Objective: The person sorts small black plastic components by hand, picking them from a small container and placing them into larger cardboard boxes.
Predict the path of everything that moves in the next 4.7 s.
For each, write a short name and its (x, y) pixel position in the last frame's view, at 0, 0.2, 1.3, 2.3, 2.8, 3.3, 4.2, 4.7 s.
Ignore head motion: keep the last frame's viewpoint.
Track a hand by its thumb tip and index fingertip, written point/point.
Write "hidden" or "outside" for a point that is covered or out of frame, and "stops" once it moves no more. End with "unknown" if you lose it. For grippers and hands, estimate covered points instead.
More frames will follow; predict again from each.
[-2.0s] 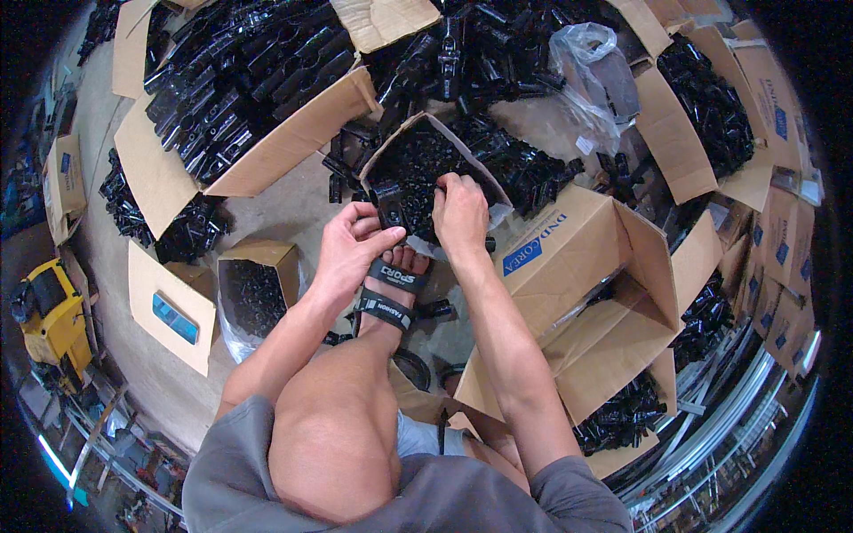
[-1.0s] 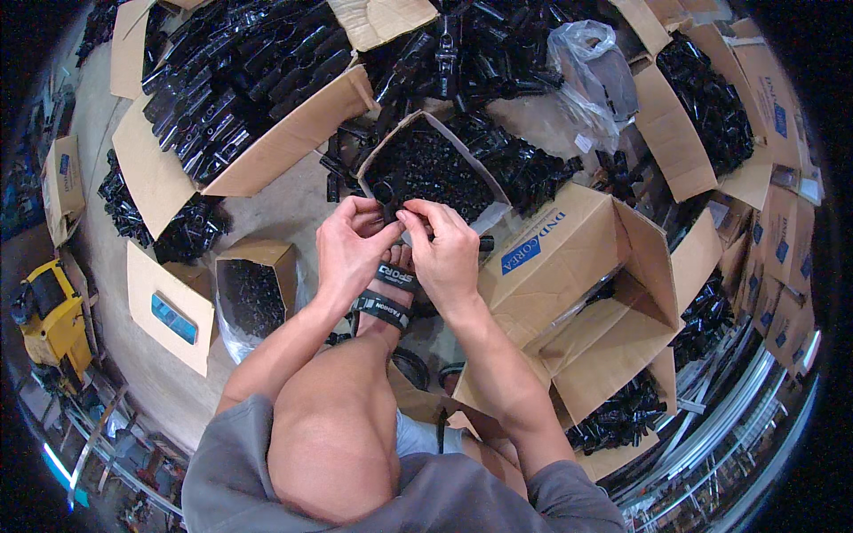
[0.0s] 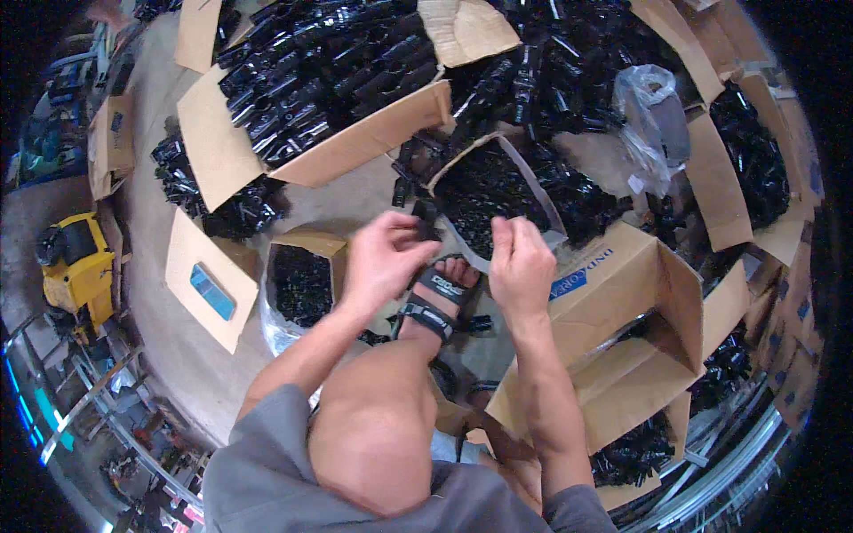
black pipe joint clamp: (424, 219) (316, 209) hidden hidden hidden hidden hidden hidden
black pipe joint clamp: hidden hidden hidden (533, 271) (516, 271) (545, 275) (531, 276) (513, 243)
left hand: (433, 247)/(413, 226) (324, 235)/(307, 216) (517, 234)/(512, 186) (519, 279)/(534, 254) (511, 301)/(515, 261) (535, 311)/(540, 268) (522, 296)/(522, 266) (507, 257)/(499, 234)
right hand: (496, 220)/(504, 235) (565, 194)/(565, 208) (604, 187)/(604, 180) (543, 259)/(535, 259) (537, 266)/(543, 262) (562, 267)/(562, 253) (551, 260)/(545, 245) (548, 218)/(542, 210)

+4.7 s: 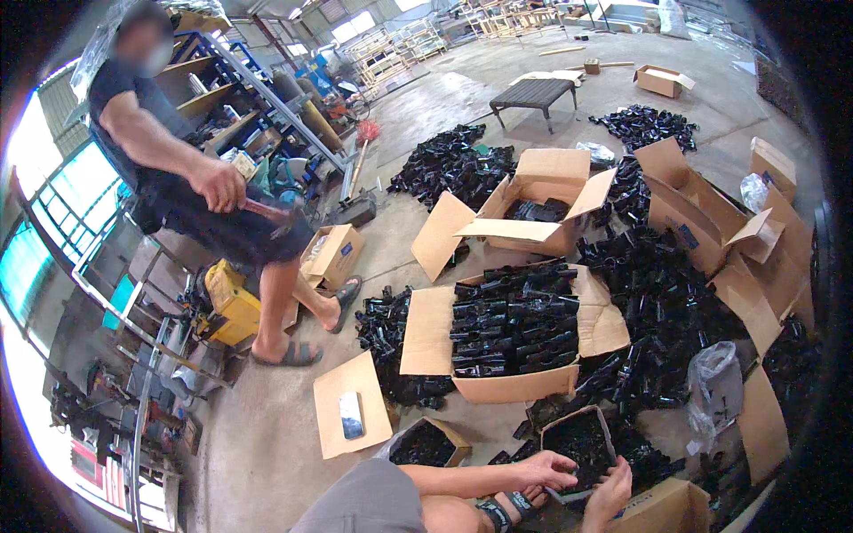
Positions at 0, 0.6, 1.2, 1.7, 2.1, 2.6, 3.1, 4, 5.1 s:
black pipe joint clamp: (582, 476) (537, 420) (551, 422) (556, 442) (565, 446) (555, 457) (553, 442) (548, 438) (536, 418)
left hand: (574, 481)/(576, 470) (532, 442)/(530, 438) (547, 440)/(548, 435) (550, 459)/(555, 449) (553, 464)/(559, 445) (547, 462)/(552, 459) (548, 449)/(549, 447) (545, 448)/(540, 444) (535, 434)/(530, 428)
right hand: (612, 462)/(612, 458) (586, 453)/(592, 448) (586, 425)/(590, 425) (570, 456)/(572, 453) (561, 461)/(565, 457) (561, 468)/(562, 461) (581, 464)/(582, 460) (569, 463)/(579, 453) (562, 464)/(569, 455)

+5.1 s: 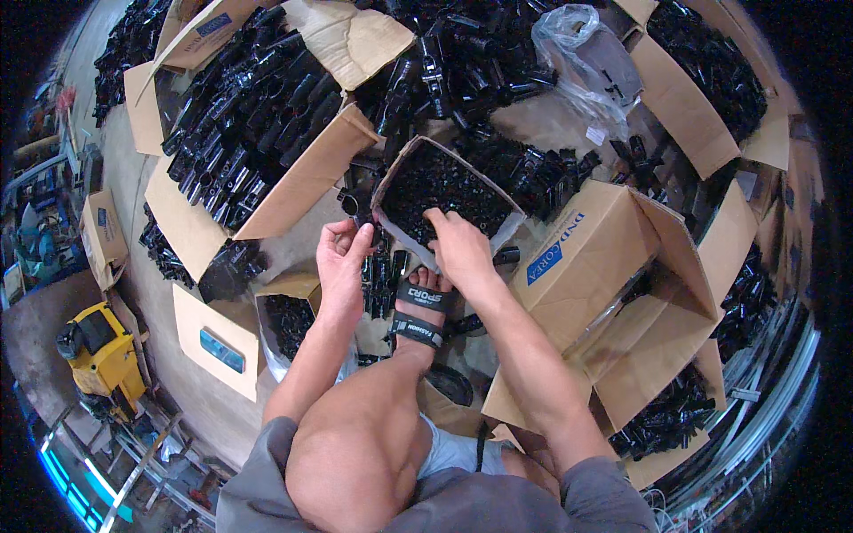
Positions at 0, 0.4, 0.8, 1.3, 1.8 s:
black pipe joint clamp: (355, 208) (379, 215) (395, 215) (400, 225) (403, 227)
left hand: (370, 227)/(360, 224) (391, 235)/(378, 229) (404, 237)/(389, 228) (410, 245)/(391, 234) (411, 250)/(394, 238)
right hand: (436, 233)/(437, 218) (438, 228)/(440, 221) (416, 228)/(420, 218) (418, 226)/(425, 238) (413, 241)/(422, 238)

